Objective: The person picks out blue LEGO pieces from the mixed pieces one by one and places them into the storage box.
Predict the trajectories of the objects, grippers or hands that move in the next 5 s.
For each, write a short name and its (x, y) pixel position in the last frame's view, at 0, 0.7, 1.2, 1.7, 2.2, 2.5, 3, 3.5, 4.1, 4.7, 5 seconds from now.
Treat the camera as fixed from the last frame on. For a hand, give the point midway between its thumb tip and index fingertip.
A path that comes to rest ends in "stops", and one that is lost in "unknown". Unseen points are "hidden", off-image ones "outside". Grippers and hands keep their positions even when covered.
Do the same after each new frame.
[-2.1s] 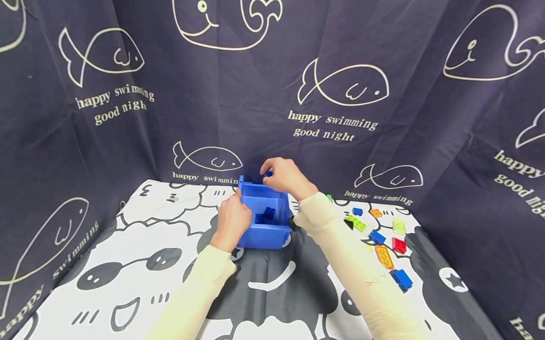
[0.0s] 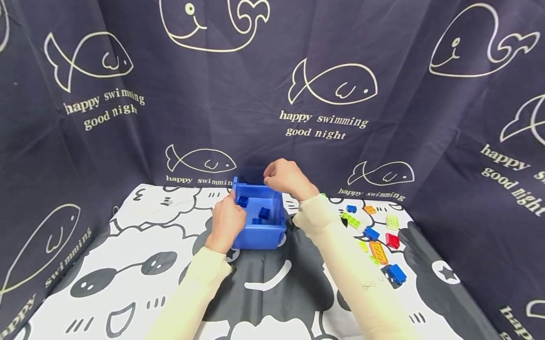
small blue LEGO brick: (352, 209) (352, 209) (352, 209) (352, 209) (352, 209) hidden hidden hidden (319, 173) (286, 166) (272, 166)
right hand: (271, 179) (305, 181) (334, 188) (353, 193) (358, 203) (358, 207) (358, 210) (350, 196) (321, 176) (287, 168) (273, 169)

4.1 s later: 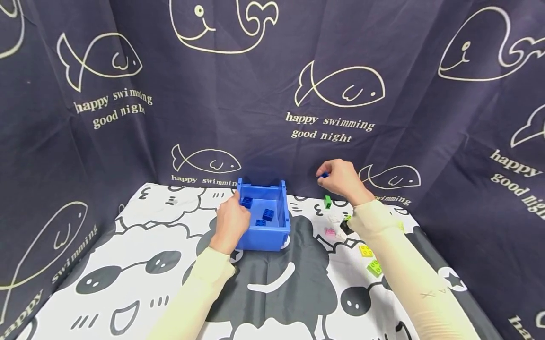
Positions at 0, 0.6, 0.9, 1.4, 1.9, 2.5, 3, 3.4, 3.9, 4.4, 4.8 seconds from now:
small blue LEGO brick: (324, 176) (292, 167) (277, 168) hidden hidden (254, 205) stops
right hand: (326, 179) (292, 170) (278, 170) (264, 181) (266, 194) (267, 200) (269, 200) (273, 191) (315, 188) (372, 201) (382, 211)

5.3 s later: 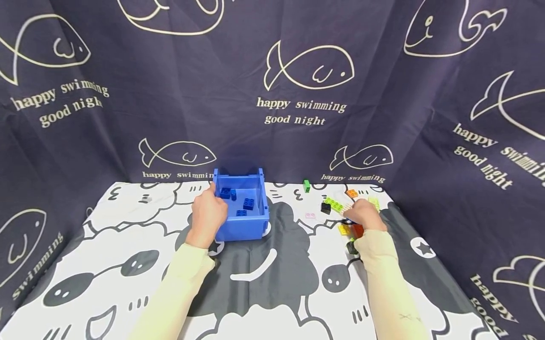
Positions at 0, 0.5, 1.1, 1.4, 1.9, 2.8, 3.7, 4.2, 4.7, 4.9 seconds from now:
blue rectangular LEGO brick: hidden hidden (353, 208) (354, 199) (345, 185) (275, 168) (236, 170) (233, 188) (230, 205) (231, 207)
right hand: (357, 217) (356, 221) (359, 216) (359, 203) (349, 184) (276, 167) (238, 174) (239, 195) stops

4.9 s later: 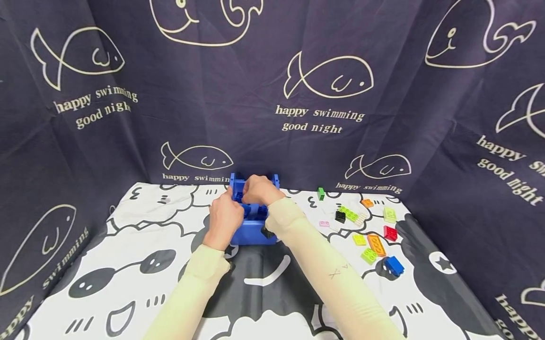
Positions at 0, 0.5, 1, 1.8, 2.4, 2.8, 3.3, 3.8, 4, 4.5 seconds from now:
right hand: (251, 200) (251, 188) (270, 182) (355, 217) (396, 249) (395, 262) (398, 266) stops

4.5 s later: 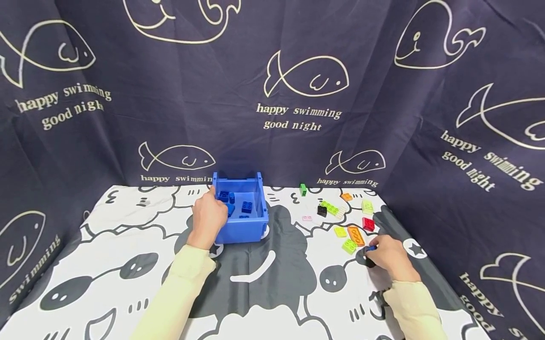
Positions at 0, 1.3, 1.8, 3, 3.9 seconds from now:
blue rectangular LEGO brick: (371, 248) (320, 197) (292, 184) (246, 184) (238, 200)
right hand: (378, 251) (323, 196) (293, 184) (249, 188) (245, 198)

